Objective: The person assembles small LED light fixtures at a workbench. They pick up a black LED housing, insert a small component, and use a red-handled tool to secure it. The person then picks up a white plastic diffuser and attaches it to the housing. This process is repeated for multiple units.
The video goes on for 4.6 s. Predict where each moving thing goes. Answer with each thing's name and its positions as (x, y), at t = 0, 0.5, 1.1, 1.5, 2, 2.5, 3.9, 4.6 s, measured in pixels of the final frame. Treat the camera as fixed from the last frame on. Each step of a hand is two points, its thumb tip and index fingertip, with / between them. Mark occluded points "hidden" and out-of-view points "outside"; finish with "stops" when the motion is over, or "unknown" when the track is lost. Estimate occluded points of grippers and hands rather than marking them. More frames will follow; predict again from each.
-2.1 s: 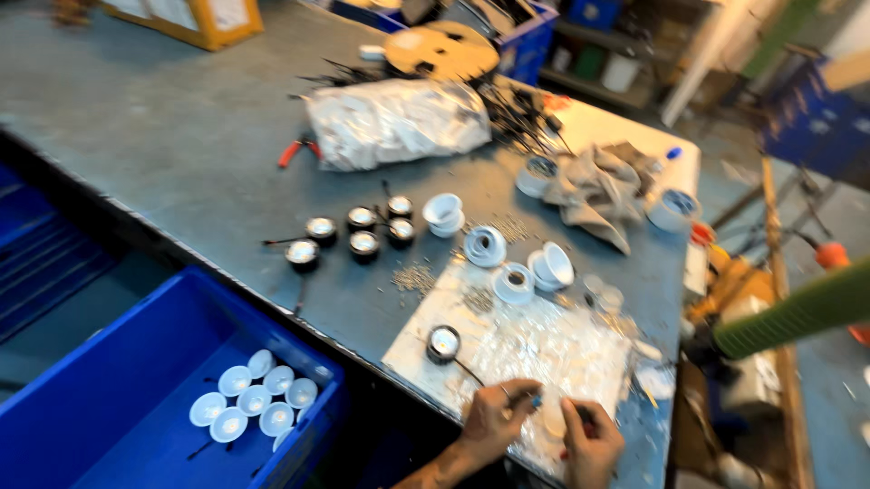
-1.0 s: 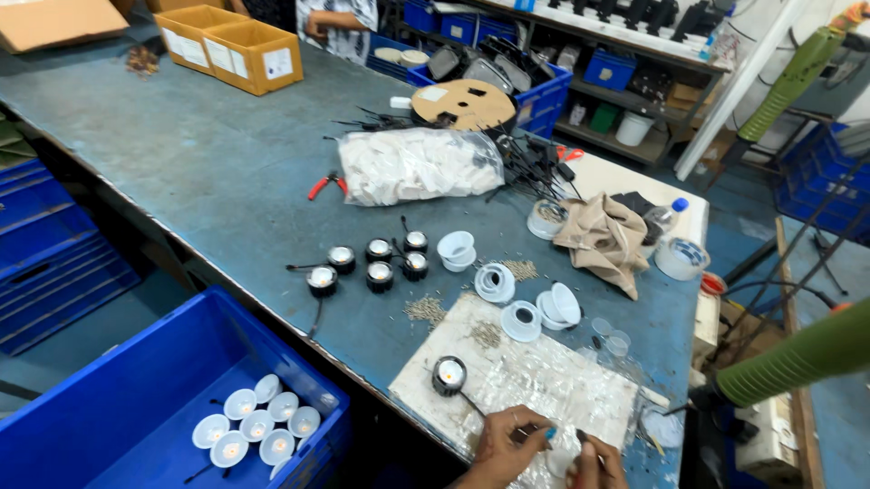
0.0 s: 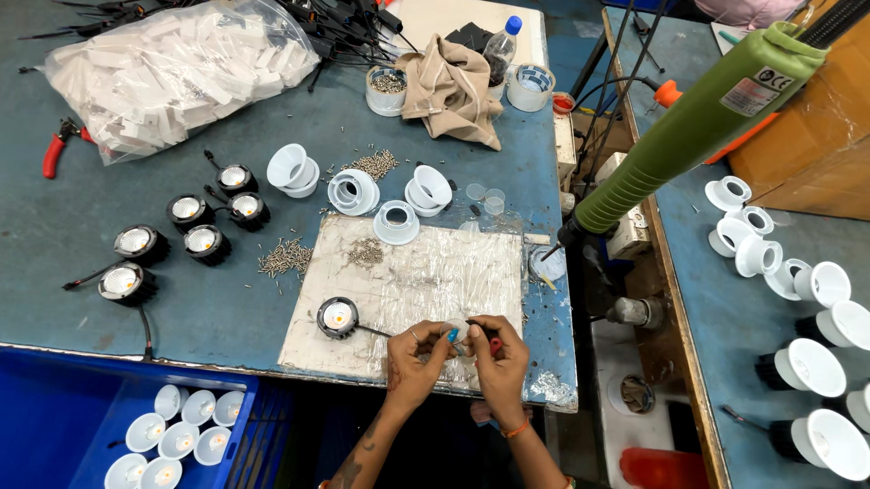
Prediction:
left hand: (450, 336)/(455, 329) (448, 334)/(448, 332) (452, 335)/(450, 334) (440, 336)/(441, 333) (442, 320)/(446, 319) (457, 334)/(456, 330) (460, 323)/(463, 318) (454, 320)/(459, 315)
right hand: (472, 328)/(469, 321) (473, 326)/(474, 321) (458, 319)/(460, 314) (412, 328)/(410, 320) (412, 317)/(413, 313) (470, 291)/(470, 288) (475, 317)/(472, 315) (469, 329)/(466, 323)

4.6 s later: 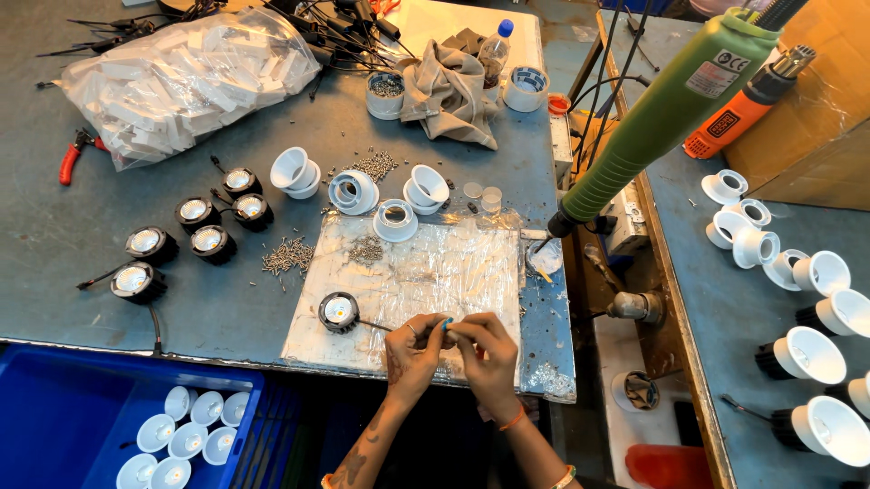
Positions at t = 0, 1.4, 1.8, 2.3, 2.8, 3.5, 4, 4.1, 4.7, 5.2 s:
red-handled blade tool: (478, 348) (488, 345) (483, 339) (469, 344) (491, 345) (505, 339) (493, 354) (492, 357) (487, 334) (485, 339)
small clear lens disc: (449, 326) (457, 324) (456, 326) (449, 332) (444, 288) hidden hidden hidden hidden hidden
small clear lens disc: hidden hidden hidden hidden (473, 336) (473, 336) (474, 339) (469, 335) (455, 324) (454, 323)
left hand: (444, 324)/(449, 318) (449, 332)/(451, 318) (448, 336)/(450, 320) (445, 335)/(448, 320) (445, 293)/(447, 279) (474, 303)/(473, 286) (469, 359)/(473, 321) (467, 352)/(465, 315) (445, 324)/(450, 309) (444, 321)/(448, 305)
right hand: (457, 333)/(454, 326) (463, 327)/(465, 315) (463, 328)/(465, 319) (452, 337)/(455, 328) (499, 326)/(484, 316) (518, 319)/(511, 307) (504, 331)/(498, 319) (501, 330)/(495, 319) (472, 322)/(469, 319) (464, 318)/(465, 318)

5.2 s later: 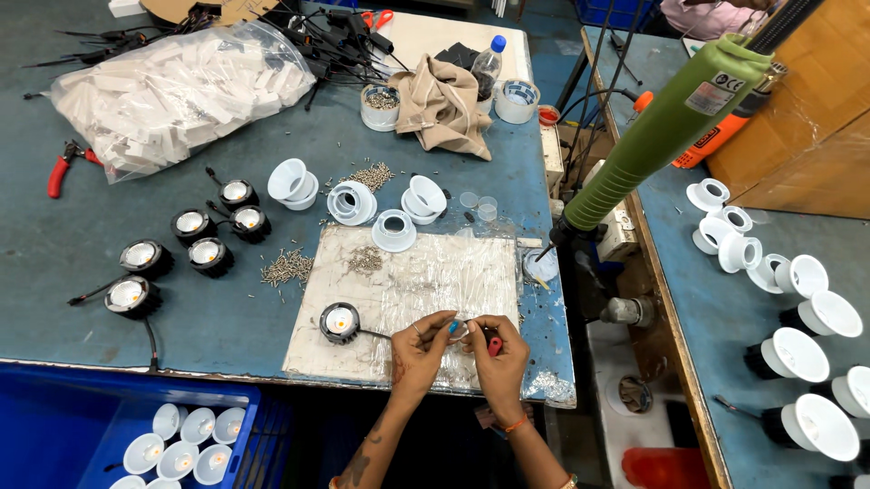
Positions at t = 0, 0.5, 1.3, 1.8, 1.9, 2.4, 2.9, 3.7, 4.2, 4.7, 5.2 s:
red-handled blade tool: (492, 344) (494, 345) (491, 345) (491, 343) (490, 344) (482, 342) (491, 341) (497, 337) (501, 334) (483, 327) (483, 332)

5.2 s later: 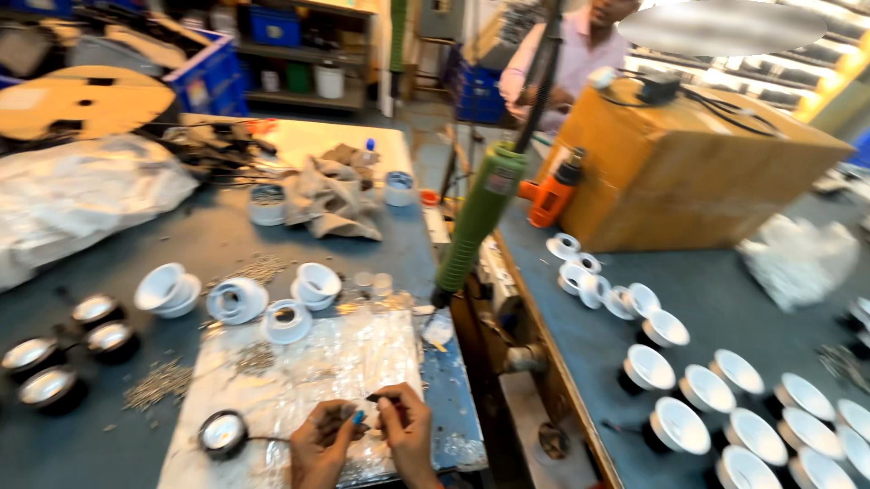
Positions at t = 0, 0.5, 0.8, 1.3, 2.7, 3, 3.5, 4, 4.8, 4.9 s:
red-handled blade tool: (397, 410) (383, 414) (389, 407) (394, 420) (392, 426) (397, 422) (390, 428) (380, 429) stops
left hand: (355, 419)/(352, 410) (349, 418)/(348, 413) (347, 416)/(347, 409) (350, 421)/(353, 410) (353, 421)/(358, 409) (352, 421)/(354, 403) (352, 428)/(354, 406) (351, 435)/(352, 411) (349, 441)/(350, 409) (350, 442)/(351, 410)
right hand: (381, 400)/(376, 400) (370, 408)/(367, 404) (381, 398)/(380, 392) (378, 409)/(376, 405) (370, 414)/(367, 412) (375, 413)/(377, 404) (369, 421)/(367, 405) (362, 428)/(365, 415) stops

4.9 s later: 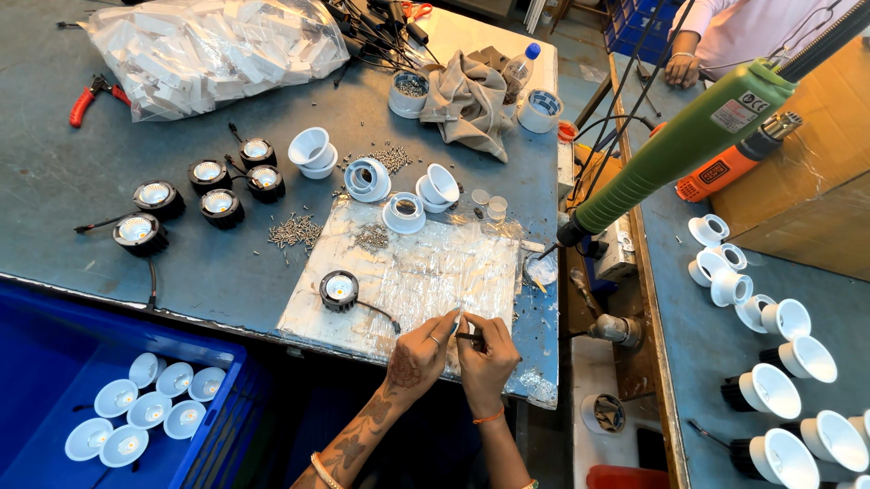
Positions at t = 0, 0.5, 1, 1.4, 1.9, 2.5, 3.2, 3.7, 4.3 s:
red-handled blade tool: (474, 337) (473, 338) (470, 337) (489, 329) (492, 333) (496, 333) hidden hidden (501, 300)
small clear lens disc: (457, 319) (457, 321) (452, 325) (453, 313) (433, 286) (457, 221) hidden hidden hidden
small clear lens disc: hidden hidden hidden hidden hidden hidden (470, 319) (463, 309) (453, 294)
left hand: (445, 334)/(455, 306) (445, 333)/(454, 310) (444, 326)/(450, 306) (442, 317)/(446, 302) (427, 290)/(433, 275) (459, 231)/(460, 214) (461, 342)/(467, 313) (461, 336)/(469, 303) (451, 306)/(459, 281)
right hand: (460, 321)/(465, 313) (459, 321)/(465, 317) (451, 328)/(458, 321) (459, 318)/(469, 311) (467, 326)/(473, 312) (495, 337)/(484, 315) (490, 305)/(479, 290) unknown

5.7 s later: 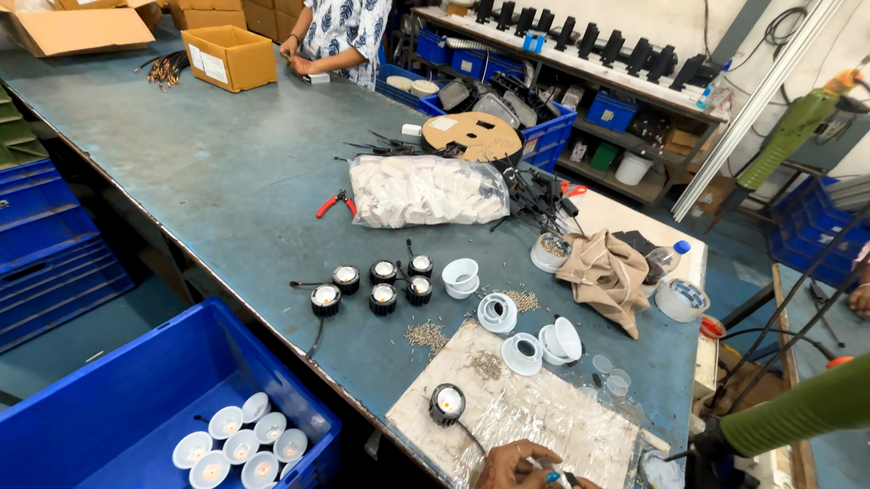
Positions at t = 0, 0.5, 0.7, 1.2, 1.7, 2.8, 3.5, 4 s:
red-handled blade tool: (572, 481) (573, 482) (573, 482) (574, 483) outside outside stops
left hand: (544, 474)/(551, 460) (539, 459)/(546, 450) (540, 456)/(545, 454) (541, 471)/(551, 460) stops

